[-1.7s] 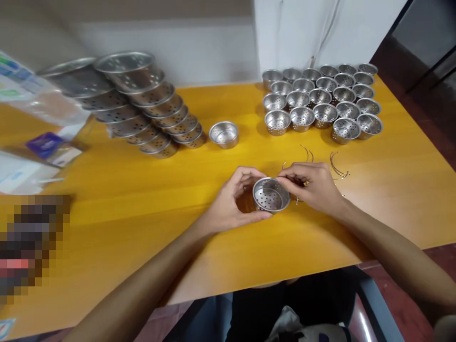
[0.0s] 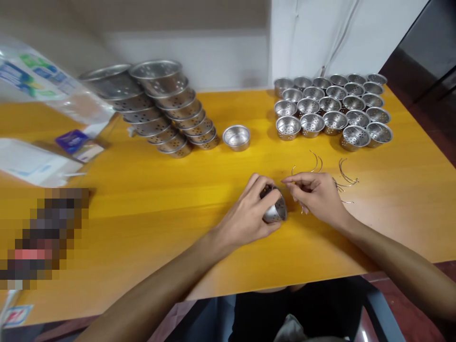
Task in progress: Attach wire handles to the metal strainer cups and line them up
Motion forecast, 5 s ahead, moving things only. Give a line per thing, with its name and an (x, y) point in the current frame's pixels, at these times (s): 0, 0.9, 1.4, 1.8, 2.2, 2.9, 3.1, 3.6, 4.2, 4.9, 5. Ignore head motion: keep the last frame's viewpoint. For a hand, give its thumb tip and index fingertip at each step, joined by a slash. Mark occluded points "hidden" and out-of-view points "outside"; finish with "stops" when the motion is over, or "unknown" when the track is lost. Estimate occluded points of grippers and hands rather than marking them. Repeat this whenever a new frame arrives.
perforated steel strainer cup: (275, 206) (275, 205) (269, 204) (270, 205) (271, 204) (328, 140) stops
perforated steel strainer cup: (237, 138) (237, 138) (237, 138) (237, 138) (237, 138) (237, 138) (237, 138) (237, 138) (237, 138) (261, 174) (267, 181)
curved wire handle: (281, 184) (279, 197) (275, 204) (274, 206) (275, 206) hidden hidden hidden hidden hidden hidden
left hand: (278, 215)/(280, 205) (278, 219)/(281, 201) (270, 224)/(277, 200) (271, 225)/(272, 203) (273, 224)/(270, 201) (275, 198)/(280, 173) (271, 196)/(278, 175) (272, 198)/(281, 184) (237, 164)/(239, 140) (269, 190)/(253, 181) (272, 197)/(257, 179)
right hand: (287, 187)/(281, 188) (287, 190)/(276, 199) (276, 218)/(288, 215) (275, 217)/(290, 215) (277, 214)/(285, 214) (333, 143)/(335, 139) (341, 140)/(345, 134) (338, 136)/(339, 143) (325, 163)/(317, 163) (318, 172)/(308, 173) (315, 171)/(304, 172)

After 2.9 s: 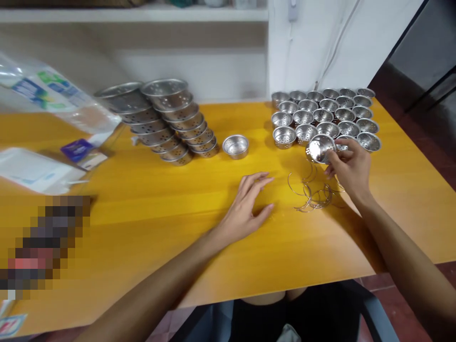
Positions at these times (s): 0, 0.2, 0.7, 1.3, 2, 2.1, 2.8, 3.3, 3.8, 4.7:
perforated steel strainer cup: (236, 146) (236, 146) (236, 146) (236, 146) (258, 181) (264, 187) (277, 204) (277, 206) (272, 206) (265, 208)
curved wire handle: hidden hidden hidden hidden (293, 184) (293, 183) (281, 190) (277, 194) (276, 194) (267, 206)
left hand: (271, 204)/(275, 180) (268, 202)/(274, 182) (268, 204)/(277, 190) (235, 172)/(237, 149) (266, 196)/(250, 188) (269, 203)/(254, 185) (280, 225)/(272, 190) (283, 225)/(272, 191) (281, 222)/(272, 192) (274, 220)/(275, 201)
right hand: (324, 151)/(327, 147) (332, 148)/(336, 142) (329, 144)/(331, 151) (318, 170)/(311, 170) (312, 179)/(303, 180) (308, 177)/(299, 178) (288, 193)/(279, 190) (286, 195)/(277, 197) (284, 194)/(277, 197) (271, 212)/(272, 212)

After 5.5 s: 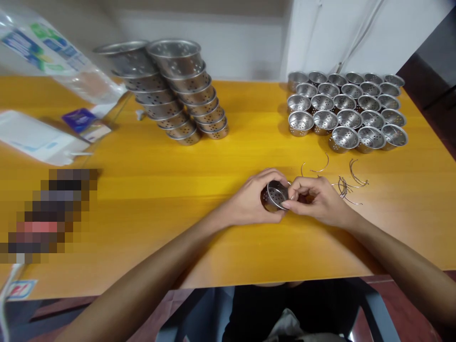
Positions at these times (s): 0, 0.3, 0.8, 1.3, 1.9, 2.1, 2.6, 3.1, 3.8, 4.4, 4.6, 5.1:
perforated steel strainer cup: (275, 196) (279, 189) (289, 186) (325, 142) (319, 138) stops
perforated steel strainer cup: (175, 55) (175, 55) (175, 55) (175, 55) (175, 55) (175, 55) (175, 55) (175, 55) (175, 55) (175, 55) (175, 55) (185, 52)
left hand: (284, 211)/(289, 192) (285, 205)/(288, 175) (290, 199)/(292, 169) (278, 192)/(287, 178) (278, 191)/(286, 180) (277, 190)/(285, 180) (283, 181)/(292, 165) (299, 166)/(306, 149) (292, 162)/(297, 153) (279, 151)/(286, 140) (273, 135)/(282, 126) (196, 67)/(184, 69)
right hand: (282, 207)/(292, 204) (289, 193)/(290, 178) (291, 183)/(293, 176) (324, 146)/(337, 129) (319, 145)/(316, 146) (322, 152)/(321, 143) (317, 170)/(318, 173) (314, 172)/(317, 177) (317, 166)/(313, 165) (329, 156)/(325, 163) (314, 175)/(310, 173) (317, 183)/(309, 184)

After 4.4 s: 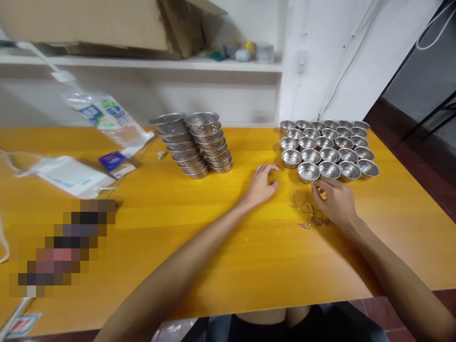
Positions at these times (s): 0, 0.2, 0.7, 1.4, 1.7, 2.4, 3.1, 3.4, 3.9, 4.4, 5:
perforated steel strainer cup: (202, 122) (202, 122) (207, 119) (268, 195) (276, 211) (280, 219) (271, 221) (270, 222) (269, 223) (270, 214) (282, 168)
curved wire handle: hidden hidden (296, 199) (298, 194) (290, 199) (285, 205) (277, 218) (274, 221) (272, 223) hidden hidden
left hand: (273, 182)/(279, 173) (268, 170)/(275, 162) (213, 128)/(205, 129) (272, 210)/(264, 203) (279, 227)/(271, 200) (282, 236)/(284, 210) (279, 242)/(279, 215) (281, 241)/(279, 216) (279, 241)/(279, 216) (281, 230)/(278, 203) (289, 177)/(291, 165)
right hand: (314, 185)/(312, 191) (304, 201)/(300, 200) (307, 209)/(300, 210) (306, 194)/(301, 190) (294, 204)/(286, 203) (291, 204)/(283, 203) (278, 225)/(282, 227) (274, 227)/(281, 232) (272, 228)/(280, 233) (278, 215)/(275, 209) (290, 209)/(287, 208)

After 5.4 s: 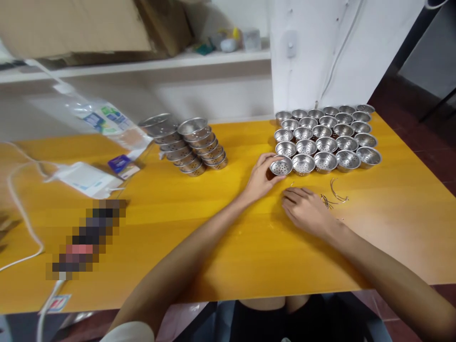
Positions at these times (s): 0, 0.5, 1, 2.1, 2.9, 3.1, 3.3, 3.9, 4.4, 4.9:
perforated steel strainer cup: (157, 124) (157, 124) (157, 124) (268, 200) (268, 210) (269, 211) (270, 213) (263, 217) stops
curved wire handle: hidden hidden hidden (291, 190) (282, 198) (281, 198) (280, 199) (267, 216) (264, 220) (263, 219)
left hand: (287, 175)/(283, 160) (288, 173)/(276, 146) (167, 128)/(150, 125) (271, 211)/(260, 200) (274, 224)/(265, 199) (274, 225)/(266, 201) (276, 229)/(272, 206) (271, 227)/(272, 212) (267, 232)/(269, 215) (270, 232)/(268, 208)
right hand: (286, 204)/(285, 204) (290, 199)/(287, 197) (299, 203)/(289, 196) (298, 190)/(297, 194) (287, 197)/(287, 202) (286, 198)/(286, 203) (286, 199)/(286, 204) (266, 224)/(270, 224) (262, 227)/(275, 228) (261, 222)/(276, 224)

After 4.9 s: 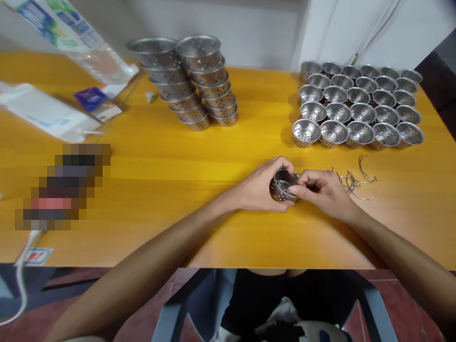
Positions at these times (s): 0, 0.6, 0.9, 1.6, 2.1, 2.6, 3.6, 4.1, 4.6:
perforated steel strainer cup: (284, 185) (284, 186) (285, 185) (350, 147) (413, 153) (404, 156) (424, 152) stops
perforated steel strainer cup: (153, 51) (153, 51) (153, 51) (153, 51) (153, 51) (153, 51) (162, 53) (94, 10) (278, 152)
left hand: (291, 203)/(291, 177) (289, 203)/(289, 176) (289, 203)/(289, 176) (298, 189)/(305, 161) (288, 179)/(297, 169) (287, 179)/(296, 171) (162, 75)/(137, 49) (122, 58)/(95, 42) (278, 168)/(267, 156)
right hand: (287, 192)/(300, 196) (286, 193)/(297, 200) (285, 197)/(295, 201) (351, 142)/(350, 141) (419, 149)/(419, 150) (424, 141)/(430, 146) unknown

